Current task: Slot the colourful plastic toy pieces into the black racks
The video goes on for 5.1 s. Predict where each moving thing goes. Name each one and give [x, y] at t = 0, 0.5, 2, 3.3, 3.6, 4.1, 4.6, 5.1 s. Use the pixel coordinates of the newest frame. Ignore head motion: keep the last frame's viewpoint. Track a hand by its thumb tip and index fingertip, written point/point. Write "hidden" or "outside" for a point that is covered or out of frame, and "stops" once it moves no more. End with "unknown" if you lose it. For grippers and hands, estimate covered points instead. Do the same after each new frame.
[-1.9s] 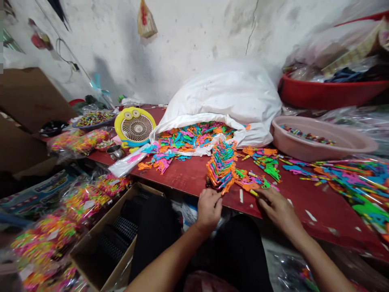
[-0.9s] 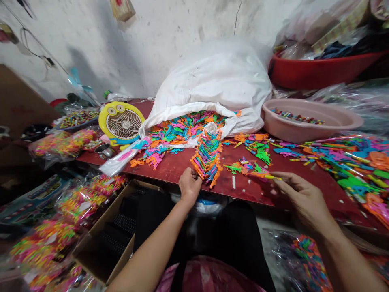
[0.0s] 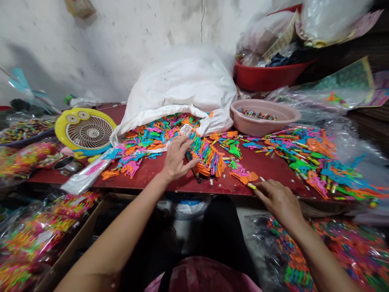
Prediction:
black rack filled with colourful toy pieces: [206, 156] [203, 157] [178, 161] [174, 158] [173, 159] [172, 158] [176, 157] [170, 159]
orange and green plastic toy pieces: [246, 178] [250, 169] [213, 171] [213, 163] stops
left hand: [198, 160]/[194, 144] [203, 161]/[194, 156] [205, 162]/[197, 151] [207, 160]/[206, 158] [207, 161]/[205, 159] [203, 164]/[201, 153] [179, 166]/[180, 161] [180, 183]/[163, 178]
right hand: [255, 189]/[255, 187] [253, 184]/[255, 182] [208, 177]/[211, 186] unknown

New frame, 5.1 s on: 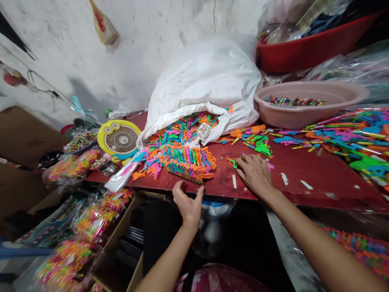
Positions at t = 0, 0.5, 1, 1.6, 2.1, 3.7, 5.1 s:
black rack filled with colourful toy pieces: [187, 163] [185, 161] [187, 162] [201, 156] [201, 156] [199, 155] [198, 153]
orange and green plastic toy pieces: [233, 163] [233, 163] [235, 172] [237, 175] [206, 191] [199, 182] [179, 187]
left hand: [199, 186]/[183, 181] [198, 184]/[184, 170] [189, 183]/[190, 177] [186, 175]/[187, 169] [205, 202]/[206, 196] [192, 180]/[178, 169] [192, 188]/[195, 184]
right hand: [238, 168]/[236, 163] [238, 171]/[236, 160] [250, 178]/[239, 165] [249, 176]/[243, 168] [217, 197]/[218, 187] [202, 188]/[201, 186] [195, 183]/[191, 185]

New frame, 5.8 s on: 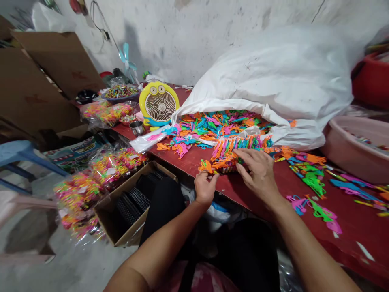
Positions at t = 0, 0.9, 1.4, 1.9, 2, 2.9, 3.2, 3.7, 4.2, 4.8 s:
black rack filled with colourful toy pieces: [239, 152] [243, 153] [244, 153] [246, 152] [246, 152] [246, 149] [247, 147] [252, 149] [254, 148] [251, 149]
orange and green plastic toy pieces: [207, 168] [208, 166] [213, 165] [215, 164] [215, 162] [221, 159] [223, 157] [223, 159] [228, 150] [220, 158]
left hand: [217, 174]/[215, 172] [217, 170]/[215, 176] [219, 171]/[216, 172] [219, 171]/[217, 170] [219, 172]/[218, 170] [224, 168]/[222, 169] [227, 163]/[224, 167] [224, 168]/[224, 168] [228, 156]/[227, 154] [230, 153]/[226, 154]
right hand: [239, 163]/[233, 152] [243, 164]/[236, 153] [239, 164]/[235, 152] [227, 157]/[221, 152] [228, 157]/[222, 153] [228, 156]/[223, 151] [228, 153]/[223, 148] [229, 157]/[222, 148] [234, 153]/[229, 138] [259, 152]/[254, 146]

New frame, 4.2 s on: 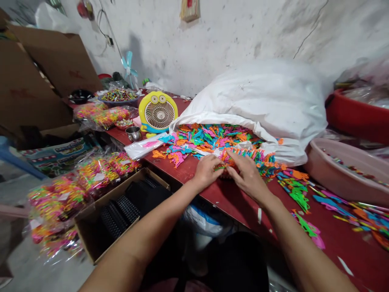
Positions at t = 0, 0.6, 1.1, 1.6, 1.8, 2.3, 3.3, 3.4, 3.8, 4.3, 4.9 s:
orange and green plastic toy pieces: [224, 162] [215, 169] [208, 174] [213, 181] [216, 185] [243, 192] [241, 206] [234, 210] [229, 217] [250, 215] [241, 223]
small yellow plastic cap: hidden hidden hidden hidden hidden hidden [218, 199] [221, 205] [222, 211] [223, 218] [225, 217]
left hand: [223, 168]/[223, 166] [225, 165]/[221, 165] [213, 166]/[207, 169] [217, 176]/[211, 179] [214, 170]/[214, 175] [208, 162]/[210, 161] [220, 202]/[211, 200] [225, 211]/[215, 207] [230, 224]/[226, 221] [227, 222]/[227, 217] [229, 222]/[226, 216]
right hand: [230, 166]/[226, 151] [252, 166]/[247, 160] [252, 166]/[249, 155] [216, 185]/[215, 175] [219, 185]/[217, 182] [245, 194]/[248, 198] [241, 200]/[245, 208] [239, 200]/[242, 207] [236, 200]/[233, 208] [257, 202]/[257, 210] [249, 209]/[250, 216]

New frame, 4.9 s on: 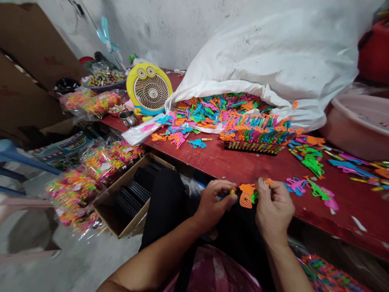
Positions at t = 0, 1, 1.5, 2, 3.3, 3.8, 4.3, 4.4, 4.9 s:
orange and green plastic toy pieces: [250, 195] [247, 197] [243, 199] [242, 199] hidden hidden [214, 160] [210, 158] [214, 142]
left hand: [237, 195]/[234, 190] [233, 191]/[235, 184] [237, 199]/[233, 188] [232, 198]/[228, 179] unknown
right hand: [259, 181]/[260, 188] [256, 184]/[258, 191] [249, 185]/[251, 190] [247, 187]/[249, 192] unknown

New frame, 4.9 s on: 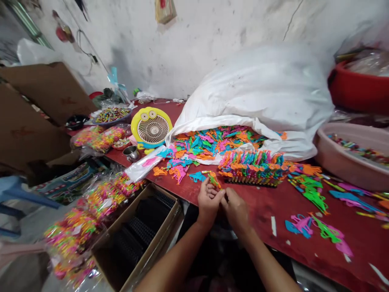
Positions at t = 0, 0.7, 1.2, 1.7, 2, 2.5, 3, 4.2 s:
black rack filled with colourful toy pieces: [252, 169] [252, 169] [253, 167] [258, 167] [259, 168] [259, 168] [260, 168] [273, 199]
orange and green plastic toy pieces: [213, 180] [204, 173] hidden hidden hidden hidden hidden [202, 173]
left hand: [224, 190]/[210, 178] [212, 178]/[206, 167] [231, 171]/[232, 163] [250, 174]/[251, 163] [255, 171]/[249, 169] [259, 173]/[249, 171] [254, 173]/[250, 167] [255, 190]/[258, 190]
right hand: [222, 193]/[223, 199] [240, 187]/[236, 185] [254, 187]/[252, 184] [269, 184]/[265, 180] [288, 178]/[293, 160] [280, 179]/[283, 159] [263, 186]/[284, 178] [282, 209]/[281, 202]

